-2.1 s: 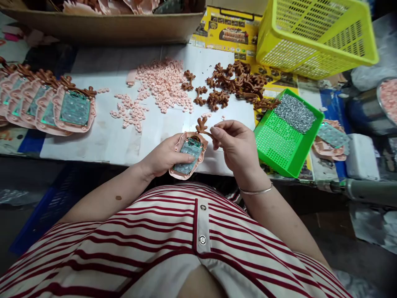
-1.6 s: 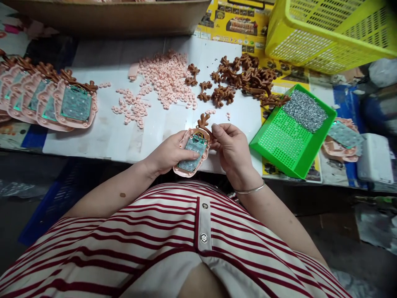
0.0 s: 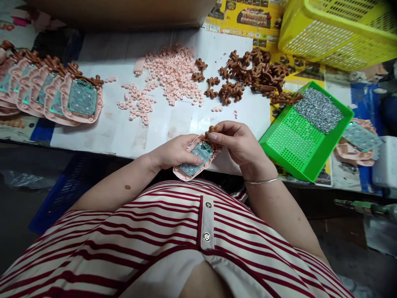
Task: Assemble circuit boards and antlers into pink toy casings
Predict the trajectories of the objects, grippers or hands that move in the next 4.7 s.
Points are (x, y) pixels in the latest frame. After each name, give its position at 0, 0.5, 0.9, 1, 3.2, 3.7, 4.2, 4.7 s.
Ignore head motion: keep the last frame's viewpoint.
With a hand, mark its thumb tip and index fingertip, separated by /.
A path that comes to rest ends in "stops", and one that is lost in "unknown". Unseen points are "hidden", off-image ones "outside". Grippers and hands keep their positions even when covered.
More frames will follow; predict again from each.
pink toy casing with circuit board: (197, 159) (192, 158) outside outside outside stops
brown plastic antlers: (211, 135) (204, 131) outside outside (0, 44) stops
pink toy casing: hidden hidden hidden hidden (232, 142) (184, 151) (185, 144) (176, 137)
green and brown circuit board: hidden hidden hidden hidden hidden (203, 129) (208, 151) (201, 164)
left hand: (205, 165)/(211, 150) (204, 166)/(208, 150) (10, 60)/outside outside (214, 145)/(237, 136) (175, 167)/(179, 163) (184, 157)/(182, 125) (177, 153)/(175, 110)

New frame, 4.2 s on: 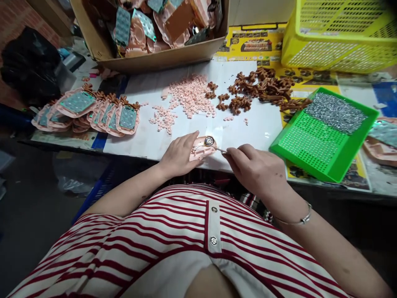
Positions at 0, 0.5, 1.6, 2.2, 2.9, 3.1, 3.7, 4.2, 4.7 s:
pink toy casing: (202, 148) (195, 140) (211, 147) (215, 175) (210, 184) (214, 186) (203, 176) (192, 161) (174, 133)
green and brown circuit board: (223, 152) (217, 162) (214, 176) hidden hidden hidden hidden hidden (191, 146)
left hand: (202, 160)/(200, 133) (197, 155)/(195, 119) (224, 157)/(214, 118) (213, 167)/(230, 150) (207, 159)/(226, 166) (214, 163)/(234, 164) (198, 154)/(223, 157) (186, 143)/(212, 146) (179, 116)/(184, 121)
right hand: (227, 155)/(228, 157) (225, 148)/(222, 154) (216, 163)/(215, 153) (215, 172)/(227, 160) (219, 173)/(214, 166) (229, 169)/(225, 163) (216, 167)/(211, 161) (203, 151)/(199, 146) (185, 135)/(186, 116)

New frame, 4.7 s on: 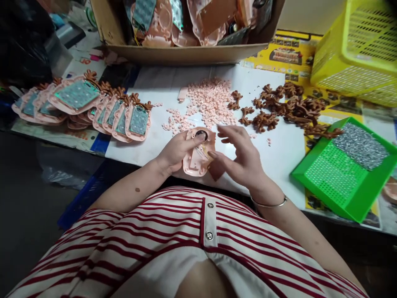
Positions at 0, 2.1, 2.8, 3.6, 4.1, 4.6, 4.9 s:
pink toy casing: (198, 151) (247, 187) (246, 188) (244, 188) (241, 186) stops
green and brown circuit board: (216, 169) hidden (279, 174) (284, 168) (277, 171) (282, 163) (273, 164)
left hand: (211, 136)/(211, 138) (262, 181)/(253, 170) (261, 184)/(254, 174) (258, 183)/(250, 176) (253, 181)/(246, 176) (252, 182)/(249, 175) (249, 179)/(245, 175)

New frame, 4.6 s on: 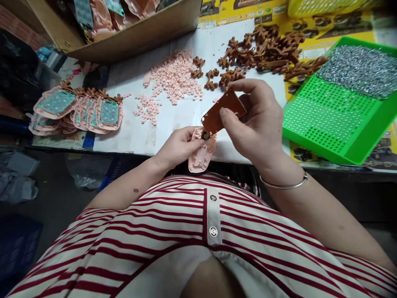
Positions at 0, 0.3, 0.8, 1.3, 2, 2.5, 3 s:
pink toy casing: (202, 151) (201, 150) (201, 147) (202, 146) (203, 145) (201, 144) (214, 132)
green and brown circuit board: (223, 112) (219, 117) (206, 147) (207, 147) (207, 145) (203, 146) (215, 134)
left hand: (210, 143)/(210, 138) (206, 141)/(206, 139) (208, 139)/(209, 134) (211, 137)/(211, 132) (206, 139)/(212, 127) (209, 135)/(209, 133) (227, 136)/(226, 115)
right hand: (221, 109)/(226, 89) (225, 122)/(221, 108) (213, 159)/(210, 160) (211, 158)/(210, 160) (209, 154)/(210, 158) (197, 167)/(200, 144) (207, 151)/(218, 119)

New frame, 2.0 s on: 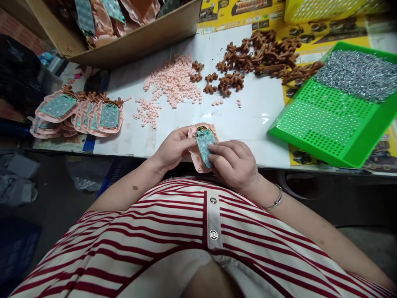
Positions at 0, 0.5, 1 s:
pink toy casing: (202, 148) (201, 148) (213, 136)
green and brown circuit board: (207, 148) (203, 149) (215, 137)
left hand: (205, 142)/(211, 131) (208, 139)/(208, 137) (225, 140)/(225, 118)
right hand: (209, 157)/(209, 161) (196, 170)/(200, 148) (206, 154)/(217, 123)

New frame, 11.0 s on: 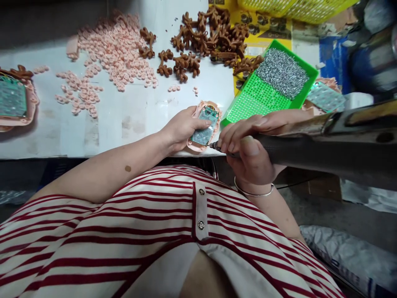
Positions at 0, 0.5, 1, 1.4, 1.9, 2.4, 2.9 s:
pink toy casing: (204, 127) (196, 129) (138, 123) (136, 120) (142, 125) stops
green and brown circuit board: (205, 127) (197, 129) (138, 123) (136, 120) (142, 126) stops
electric screwdriver: hidden (371, 170) (321, 133) (321, 133) (321, 133) (321, 133) hidden
brown plastic antlers: hidden hidden hidden (169, 63) (161, 92) (158, 94) (157, 100)
left hand: (214, 125)/(215, 116) (206, 127)/(208, 118) (143, 117)/(152, 107) (138, 115)/(149, 106) (149, 121)/(159, 112) (151, 122)/(158, 111) (150, 125)/(159, 118)

